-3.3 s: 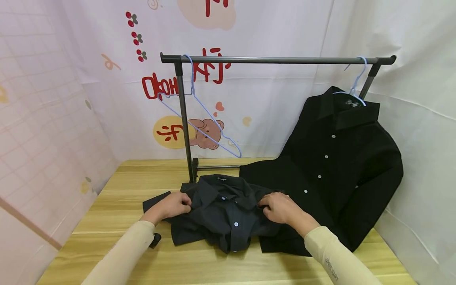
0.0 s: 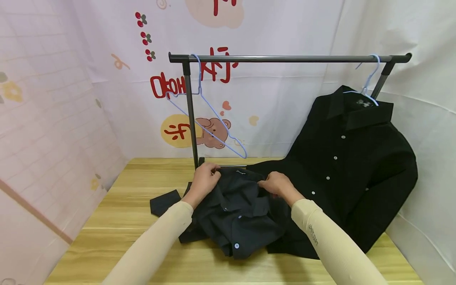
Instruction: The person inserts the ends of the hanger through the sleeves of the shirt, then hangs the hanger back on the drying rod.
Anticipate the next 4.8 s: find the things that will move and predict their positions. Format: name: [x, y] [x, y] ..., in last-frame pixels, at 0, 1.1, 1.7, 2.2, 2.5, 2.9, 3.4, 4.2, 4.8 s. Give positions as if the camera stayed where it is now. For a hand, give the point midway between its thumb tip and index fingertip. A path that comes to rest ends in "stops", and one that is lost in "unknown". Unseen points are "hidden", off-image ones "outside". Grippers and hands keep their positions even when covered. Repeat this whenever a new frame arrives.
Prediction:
light blue wire hanger: [205, 118] [205, 118] [205, 118] [205, 118] [205, 118] [206, 118] [218, 105] [271, 147] [287, 173]
left hand: [219, 172] [219, 180] [223, 187] [224, 186] [226, 185] [226, 186] [227, 185] [223, 180] [217, 177]
right hand: [267, 188] [257, 181] [254, 176] [238, 126] [217, 111] [211, 110] [231, 100] [291, 146] [307, 166]

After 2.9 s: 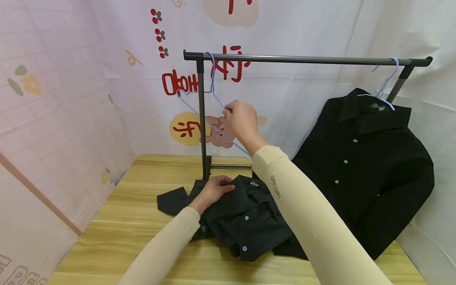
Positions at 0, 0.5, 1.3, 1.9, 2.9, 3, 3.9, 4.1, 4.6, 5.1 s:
light blue wire hanger: [217, 116] [230, 104] [281, 148] [296, 175] [263, 185] [256, 187] [252, 196] [252, 197] [256, 200] [263, 200]
left hand: [235, 186] [236, 184] [232, 179] [225, 177] [236, 182] [238, 181] [250, 180] [249, 182] [229, 194] [202, 196]
right hand: [224, 109] [244, 99] [303, 147] [318, 169] [282, 175] [277, 176] [256, 172] [248, 180] [256, 189] [265, 190]

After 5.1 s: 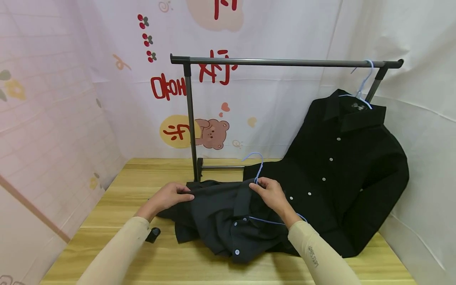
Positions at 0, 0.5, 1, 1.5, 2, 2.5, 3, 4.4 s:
light blue wire hanger: [253, 199] [261, 194] [266, 194] [268, 193] [266, 194] [268, 191] [256, 191] [233, 189]
left hand: [193, 197] [185, 184] [167, 201] unknown
right hand: [254, 189] [263, 183] [267, 183] [269, 182] [267, 183] [269, 177] [256, 179] [259, 184]

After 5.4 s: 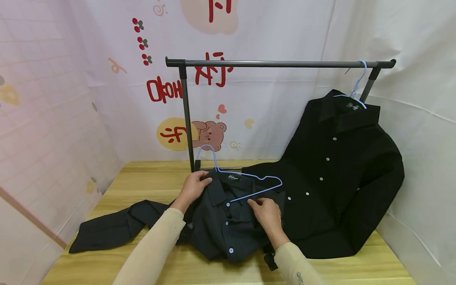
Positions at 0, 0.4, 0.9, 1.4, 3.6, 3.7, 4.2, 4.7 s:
light blue wire hanger: [224, 186] [223, 184] [219, 183] [216, 186] [218, 180] [218, 181] [232, 187] [247, 182]
left hand: [212, 178] [212, 177] [206, 175] [206, 178] [212, 176] [212, 177] [217, 184] [187, 184]
right hand: [255, 201] [257, 202] [276, 185] [276, 183] unknown

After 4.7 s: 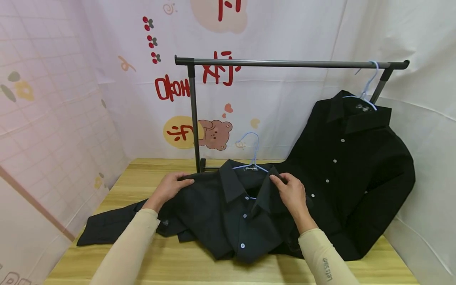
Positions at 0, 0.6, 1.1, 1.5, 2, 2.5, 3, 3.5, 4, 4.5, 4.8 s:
dark gray button-up shirt: [234, 214] [233, 216] [230, 214] [227, 208] [220, 198] [223, 196] [222, 201] [223, 208] stops
light blue wire hanger: [253, 182] [243, 182] [237, 179] [224, 172] [205, 160] [197, 157] [205, 161] [221, 170] [225, 172] [230, 173] [230, 174]
left hand: [193, 182] [215, 168] [215, 169] [203, 165] [184, 156] [175, 153] [184, 159] [201, 166] [206, 166] stops
right hand: [275, 177] [267, 180] [272, 181] [281, 182] [280, 200] [317, 181] [301, 181] [264, 171] [259, 172] [253, 172] [253, 173]

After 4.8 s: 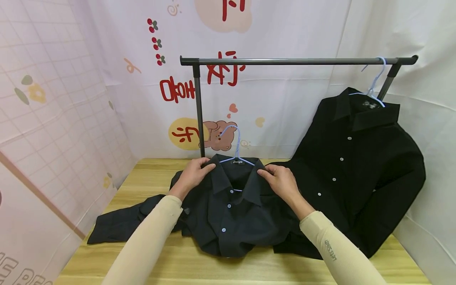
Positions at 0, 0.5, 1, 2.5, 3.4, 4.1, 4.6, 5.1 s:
dark gray button-up shirt: [231, 211] [229, 210] [229, 211] [238, 208] [251, 200] stops
light blue wire hanger: [237, 174] [231, 172] [232, 173] [247, 171] [276, 164] [283, 165] [282, 165] [282, 169]
left hand: [214, 167] [208, 165] [209, 164] [231, 194] [163, 204] [130, 192] [136, 182] [189, 220]
right hand: [260, 173] [271, 177] [273, 183] [286, 191] [311, 188] [319, 188] [316, 189] [315, 196]

